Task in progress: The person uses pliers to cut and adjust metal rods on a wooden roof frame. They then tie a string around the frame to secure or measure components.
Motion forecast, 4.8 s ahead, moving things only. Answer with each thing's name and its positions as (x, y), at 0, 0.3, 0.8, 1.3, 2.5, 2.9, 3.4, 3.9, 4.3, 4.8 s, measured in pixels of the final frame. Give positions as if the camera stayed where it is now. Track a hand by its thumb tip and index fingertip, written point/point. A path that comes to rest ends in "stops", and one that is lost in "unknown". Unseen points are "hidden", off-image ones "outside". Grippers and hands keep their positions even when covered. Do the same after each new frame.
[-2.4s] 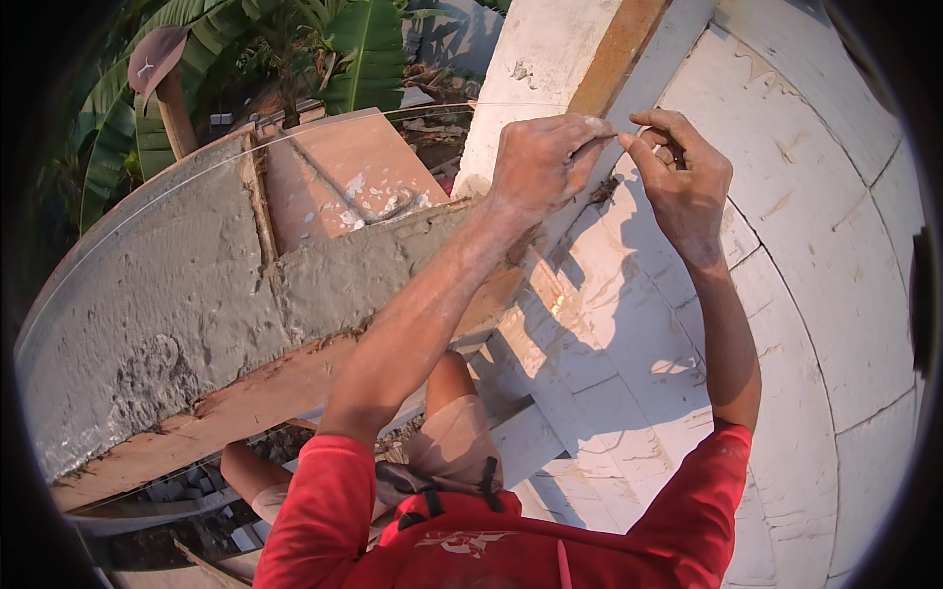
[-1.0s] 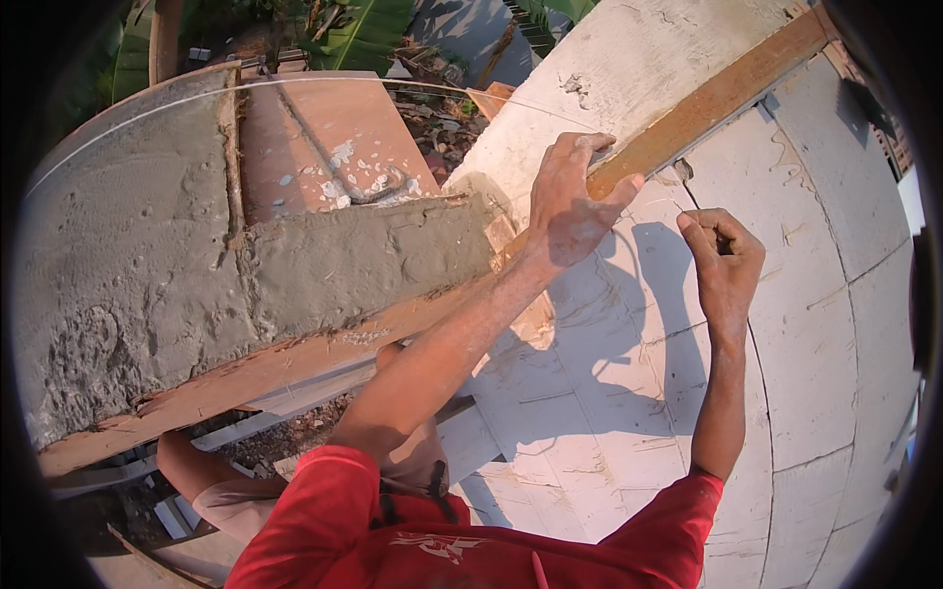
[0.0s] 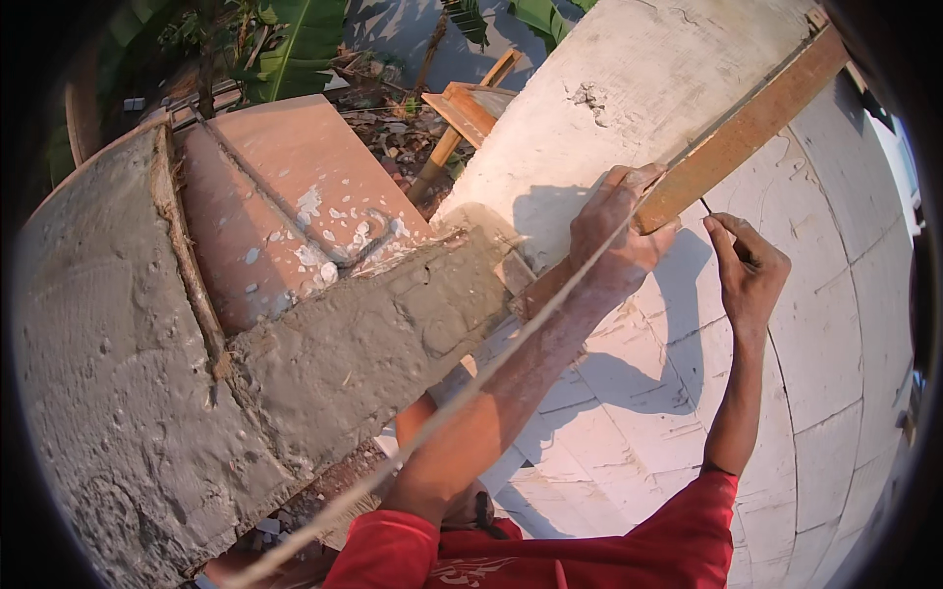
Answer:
white string: (626, 221) (629, 220) (663, 210) (657, 207) (671, 202) (675, 201) (676, 202) (648, 201) (627, 162) (635, 150)
left hand: (674, 220)/(658, 168) (673, 218)/(656, 165) (672, 214)/(651, 158) (673, 216)/(658, 160) (669, 216)/(655, 170) (667, 220)/(660, 171) (669, 217)/(658, 162) (668, 221)/(659, 164) (659, 217)/(647, 161) (654, 209)/(639, 142)
right hand: (714, 222)/(719, 215) (706, 185)/(708, 177) (701, 206)/(702, 203) (708, 213)/(710, 212) (721, 232)/(722, 225) (725, 224)/(725, 217) (724, 225)/(725, 217) (715, 229)/(718, 221) (703, 249)/(705, 234) (662, 134)/(661, 109)

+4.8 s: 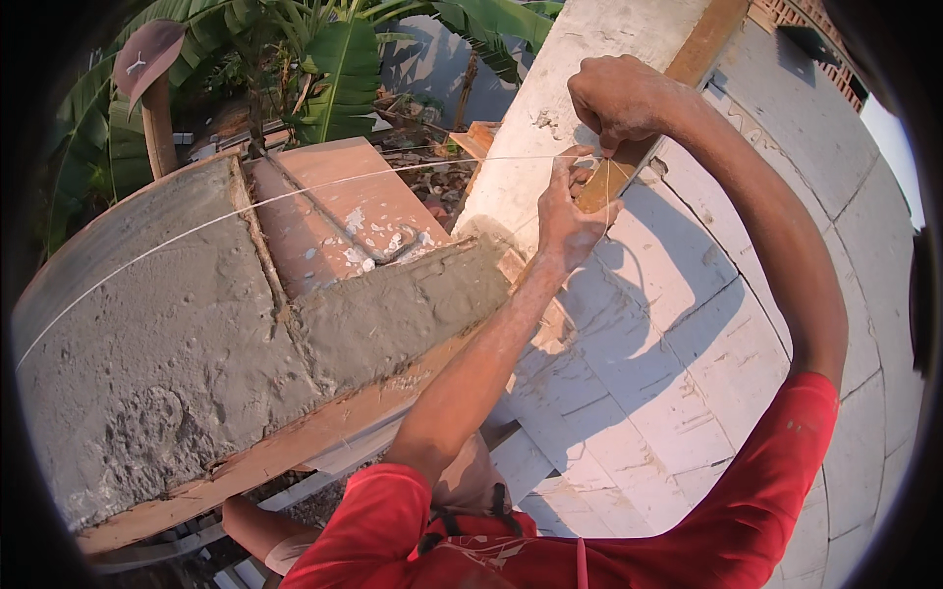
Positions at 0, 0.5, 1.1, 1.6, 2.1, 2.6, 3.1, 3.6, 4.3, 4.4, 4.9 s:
white string: (589, 158) (534, 125) (525, 122) (528, 121) (537, 115) (543, 125) (600, 157) (590, 155) (587, 153) (592, 153) (606, 155)
right hand: (611, 140)/(605, 120) (598, 117)/(596, 99) (600, 117)/(603, 114) (588, 97)/(590, 96) (590, 106)/(593, 98) (593, 123)/(597, 107) (670, 110)/(669, 90) (642, 144)/(637, 119) (633, 175)/(634, 168) (631, 186)/(634, 179) (640, 182)/(634, 169)

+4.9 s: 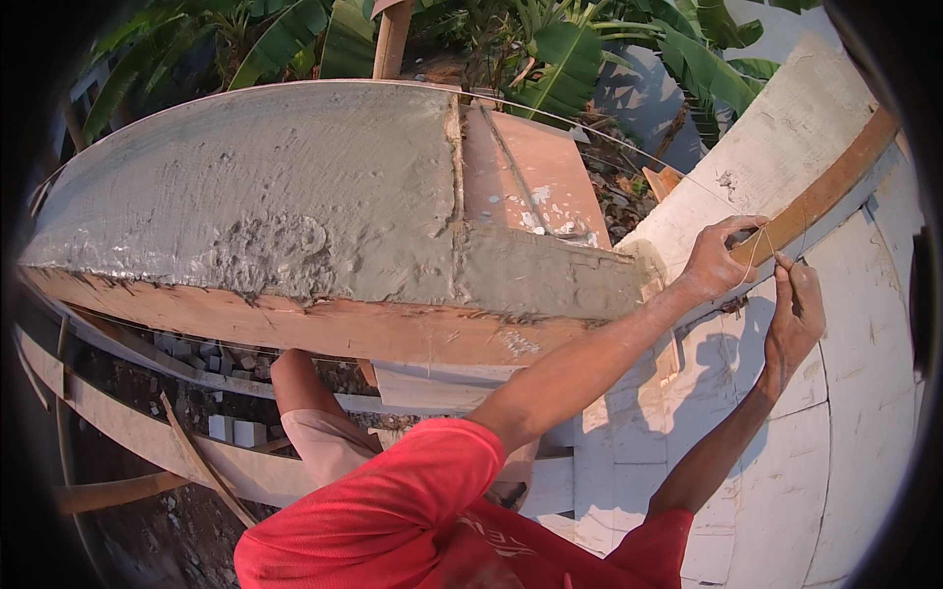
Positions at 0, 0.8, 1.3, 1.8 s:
right hand: (781, 263)/(780, 250) (757, 196)/(754, 181) (791, 176)/(794, 171) (772, 201)/(789, 189)

